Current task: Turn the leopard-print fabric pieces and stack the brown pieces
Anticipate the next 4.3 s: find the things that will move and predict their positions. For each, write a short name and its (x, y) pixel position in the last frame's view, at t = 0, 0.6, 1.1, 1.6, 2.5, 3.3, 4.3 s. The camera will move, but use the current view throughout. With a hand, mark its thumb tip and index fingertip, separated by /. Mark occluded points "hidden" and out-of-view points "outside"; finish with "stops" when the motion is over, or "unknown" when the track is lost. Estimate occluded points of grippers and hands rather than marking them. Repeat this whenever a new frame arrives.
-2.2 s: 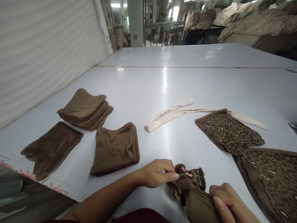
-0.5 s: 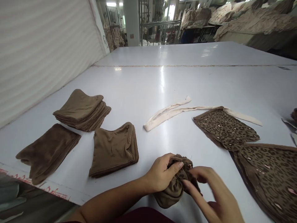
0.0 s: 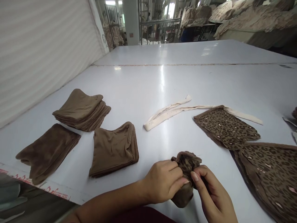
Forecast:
leopard-print fabric piece with brown lining: (186, 177) (180, 176) (185, 177) (186, 188) (178, 177) (178, 175) (182, 183)
left hand: (188, 181)/(178, 184) (186, 180)/(174, 175) (176, 174)/(174, 177) (177, 166)/(175, 177) (172, 176)/(172, 177) (169, 167)/(167, 162) (182, 169)/(183, 168)
right hand: (194, 175)/(193, 180) (191, 172)/(191, 177) (200, 174)/(198, 161) (201, 164)/(198, 167) (191, 168)/(195, 179) (188, 169)/(188, 180) (190, 166)/(194, 176)

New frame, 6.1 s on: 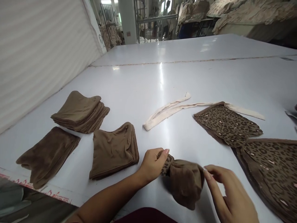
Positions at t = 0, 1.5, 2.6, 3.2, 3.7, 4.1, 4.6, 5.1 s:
leopard-print fabric piece with brown lining: (183, 180) (185, 179) (193, 194) (191, 196) (182, 194) (176, 196) (182, 193) (184, 181)
left hand: (168, 149)/(160, 161) (179, 155)/(173, 167) (179, 171)/(181, 171) (176, 192)/(169, 191) (183, 174)/(181, 177) (182, 180)/(187, 176) (177, 185)/(176, 194) (181, 183)/(182, 191)
right hand: (208, 179)/(208, 173) (183, 181)/(191, 182) (209, 189)/(204, 204) (200, 182)/(200, 182) (193, 182)/(189, 172) (189, 181)/(189, 190) (205, 177)/(200, 172) (192, 181)/(186, 169)

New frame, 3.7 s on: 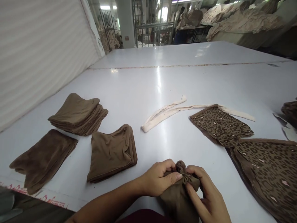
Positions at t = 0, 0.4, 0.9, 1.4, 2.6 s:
leopard-print fabric piece with brown lining: (179, 193) (173, 195) (179, 192) (181, 180) (175, 187)
left hand: (179, 173)/(178, 176) (179, 179)/(183, 175) (174, 184)/(173, 193) (178, 183)/(179, 190) (170, 184)/(182, 179)
right hand: (189, 181)/(186, 171) (185, 180)/(185, 188) (200, 175)/(196, 172) (188, 180)/(182, 168) (190, 166)/(186, 167)

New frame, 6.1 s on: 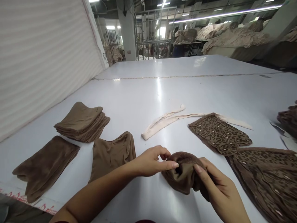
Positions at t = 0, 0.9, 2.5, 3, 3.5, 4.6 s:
leopard-print fabric piece with brown lining: (184, 173) (193, 188) (196, 180) (196, 188) (189, 170) (180, 170)
left hand: (179, 165)/(173, 162) (186, 169)/(179, 167) (170, 156)/(172, 155) (177, 170)/(176, 172) (179, 167)/(179, 163) (180, 174)/(184, 168)
right hand: (195, 166)/(189, 167) (199, 172)/(199, 173) unknown

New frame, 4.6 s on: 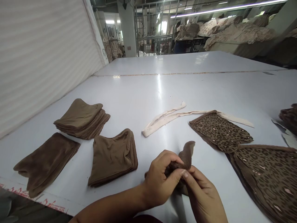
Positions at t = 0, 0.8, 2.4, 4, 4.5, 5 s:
leopard-print fabric piece with brown lining: (181, 167) (168, 186) (177, 191) (276, 210) outside hidden
left hand: (181, 171)/(185, 165) (183, 170)/(179, 168) (190, 181)/(188, 177) outside outside/(296, 184) (197, 205)/(199, 211)
right hand: (183, 170)/(178, 166) (187, 172)/(185, 175) (201, 170)/(195, 175) unknown

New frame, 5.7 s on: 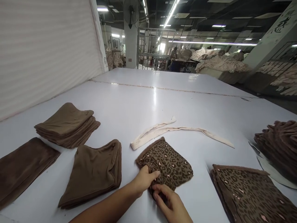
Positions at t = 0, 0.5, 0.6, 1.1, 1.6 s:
small stack of leopard-print pieces: (164, 165) (161, 171) (161, 171) (162, 170) (158, 172)
left hand: (161, 170)/(160, 169) (149, 173)/(150, 166) (148, 173)/(147, 163) (169, 195)/(169, 175) (183, 187)/(182, 185)
right hand: (158, 189)/(154, 186) (196, 182)/(195, 183) (193, 182)/(192, 184) (197, 188)/(196, 194) (188, 187)/(189, 190)

